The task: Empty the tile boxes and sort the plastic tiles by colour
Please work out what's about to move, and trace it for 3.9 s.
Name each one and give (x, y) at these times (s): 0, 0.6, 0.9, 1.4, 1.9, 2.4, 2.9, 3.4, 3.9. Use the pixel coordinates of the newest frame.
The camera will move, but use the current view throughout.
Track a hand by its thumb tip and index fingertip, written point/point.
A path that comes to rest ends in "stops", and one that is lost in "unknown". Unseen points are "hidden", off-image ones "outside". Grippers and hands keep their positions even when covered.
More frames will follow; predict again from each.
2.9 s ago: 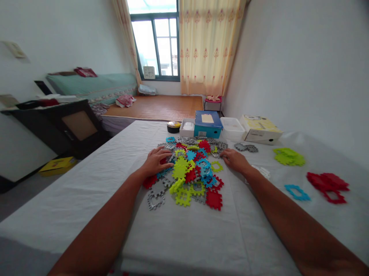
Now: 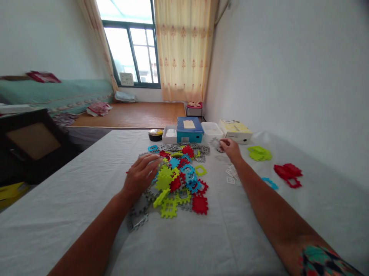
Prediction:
grey plastic tile: (216, 143) (223, 149) (220, 150) hidden hidden hidden hidden hidden hidden
grey plastic tile: hidden (146, 158) (146, 158) (145, 161) (148, 167) (197, 148) (226, 150) (223, 149) hidden
left hand: (157, 168)/(163, 161) (134, 163)/(138, 158) (139, 163)/(141, 160) (151, 172)/(151, 172) (151, 165)/(153, 164) (162, 171)/(168, 163) (152, 166)/(159, 161) (126, 158)/(131, 155) (146, 163)/(148, 164)
right hand: (218, 143)/(219, 143) (228, 148)/(227, 146) (221, 150)/(218, 147) (214, 153)/(211, 150) (188, 160)/(187, 158) (204, 152)/(201, 148) (227, 156)/(230, 159) (222, 155)/(225, 154) (214, 155)/(215, 154)

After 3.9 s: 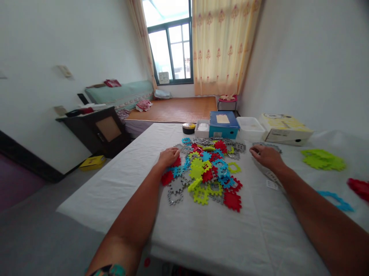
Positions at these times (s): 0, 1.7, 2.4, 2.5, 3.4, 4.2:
red square tile: (176, 162) hidden hidden hidden hidden (177, 154)
grey plastic tile: (178, 149) hidden (262, 145) hidden hidden hidden
grey plastic tile: hidden (185, 150) (184, 140) (190, 142) (259, 148) (258, 149)
left hand: (181, 151)/(181, 152) (185, 157)/(188, 157) (184, 152)/(188, 147) (188, 154)/(195, 148) (182, 153)/(189, 148) (174, 152)/(174, 145)

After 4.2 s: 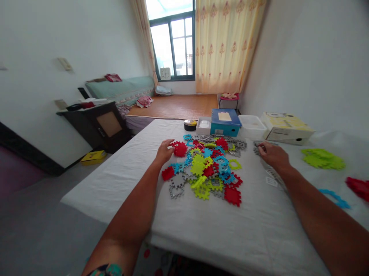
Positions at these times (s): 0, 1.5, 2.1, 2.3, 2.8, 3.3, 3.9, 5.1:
red square tile: (179, 149) (179, 139) (179, 139) (179, 139) (179, 139) (180, 139) (189, 141) (189, 141)
grey open frame tile: (177, 192) (180, 168) (180, 155) (180, 155) (180, 155) hidden hidden hidden
grey square tile: (179, 180) (182, 160) (206, 161) (208, 162) (265, 147) (260, 148) hidden hidden
grey plastic tile: hidden hidden hidden hidden hidden hidden (176, 151) (212, 153)
blue plastic tile: hidden hidden hidden hidden hidden hidden (182, 155) (215, 150)
left hand: (175, 148)/(175, 140) (180, 166)/(179, 162) (203, 165)/(204, 165) (206, 166)/(207, 165) (171, 141)/(172, 138) (180, 138)/(178, 137) (181, 153)/(181, 151) (211, 148)/(211, 140)
right hand: (260, 148)/(259, 147) (251, 149)/(250, 148) (219, 159)/(215, 156) (214, 163)/(212, 161) (270, 147)/(271, 147) (262, 145)/(262, 144) (257, 146)/(256, 145) (228, 151)/(223, 149)

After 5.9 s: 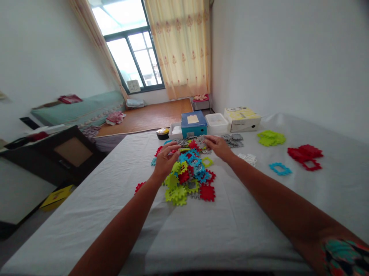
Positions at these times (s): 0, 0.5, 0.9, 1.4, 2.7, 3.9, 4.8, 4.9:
grey plastic tile: (201, 142) (238, 139) hidden hidden hidden hidden hidden hidden
grey plastic tile: hidden (160, 180) (160, 180) (160, 175) (203, 141) (230, 140) hidden hidden
grey square tile: hidden hidden hidden hidden hidden (165, 172) (184, 165) (196, 146)
left hand: (179, 153)/(180, 149) (149, 157)/(150, 154) (151, 160)/(154, 156) (158, 177)/(160, 171) (174, 168)/(175, 157) (166, 176)/(167, 169) (175, 167)/(176, 164) (173, 166)/(175, 163)
right hand: (206, 143)/(203, 141) (245, 140)/(247, 141) (229, 144)/(230, 142) (225, 143)/(226, 142) (208, 142)/(207, 140) (234, 140)/(234, 139) (190, 161)/(191, 159) (203, 148)/(204, 146)

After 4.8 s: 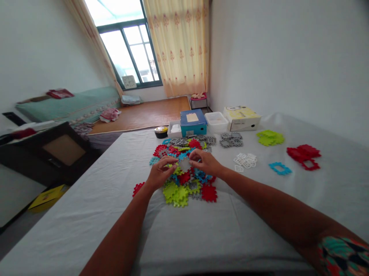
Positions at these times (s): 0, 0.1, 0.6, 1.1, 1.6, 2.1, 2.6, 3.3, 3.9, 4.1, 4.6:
grey square tile: (184, 164) (197, 145) (236, 137) hidden hidden hidden hidden hidden hidden hidden hidden
grey plastic tile: hidden hidden hidden hidden hidden (194, 150) (227, 134) (226, 137) hidden hidden hidden
grey square tile: hidden hidden hidden hidden hidden hidden hidden (162, 175) (168, 165) (175, 167) (188, 159)
left hand: (176, 167)/(176, 163) (173, 165)/(175, 162) (162, 159)/(164, 157) (170, 168)/(173, 158) (168, 163)/(170, 164) (177, 167)/(179, 166) (171, 165)/(176, 165) (164, 183)/(168, 173) (169, 172)/(172, 160) (176, 172)/(179, 162) (167, 162)/(169, 159)
right hand: (191, 160)/(192, 158) (203, 147)/(204, 145) (242, 138)/(242, 138) (230, 139)/(227, 137) (204, 147)/(201, 145) (194, 153)/(192, 148) (230, 130)/(229, 130) (205, 147)/(200, 145) (184, 162)/(181, 159) (183, 164)/(180, 160) (202, 145)/(201, 147)

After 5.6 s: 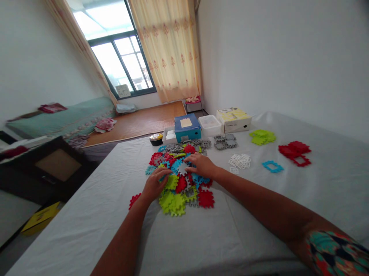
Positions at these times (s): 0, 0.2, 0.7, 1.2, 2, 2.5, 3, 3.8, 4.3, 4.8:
grey square tile: (183, 169) (183, 169) (227, 138) (223, 139) hidden hidden hidden hidden hidden hidden
grey lattice tile: hidden hidden hidden (205, 144) (204, 144) (204, 143) (220, 141) (222, 142) (222, 142) hidden
grey plastic tile: hidden hidden hidden hidden hidden (201, 153) (201, 153) (202, 153) (201, 153) (223, 137)
left hand: (168, 176)/(172, 174) (168, 176)/(173, 174) (168, 176)/(172, 174) (168, 177)/(172, 175) (169, 177)/(173, 175) (168, 178)/(173, 176) (168, 178)/(173, 176) (164, 176)/(169, 173) (138, 172)/(140, 168) (141, 174)/(144, 170)
right hand: (186, 169)/(185, 163) (187, 171)/(184, 163) (228, 135)/(227, 133) (216, 145)/(220, 139) (206, 153)/(201, 148) (210, 148)/(204, 149) (222, 143)/(219, 142) (202, 159)/(199, 154) (202, 157)/(199, 154) (225, 136)/(226, 135)

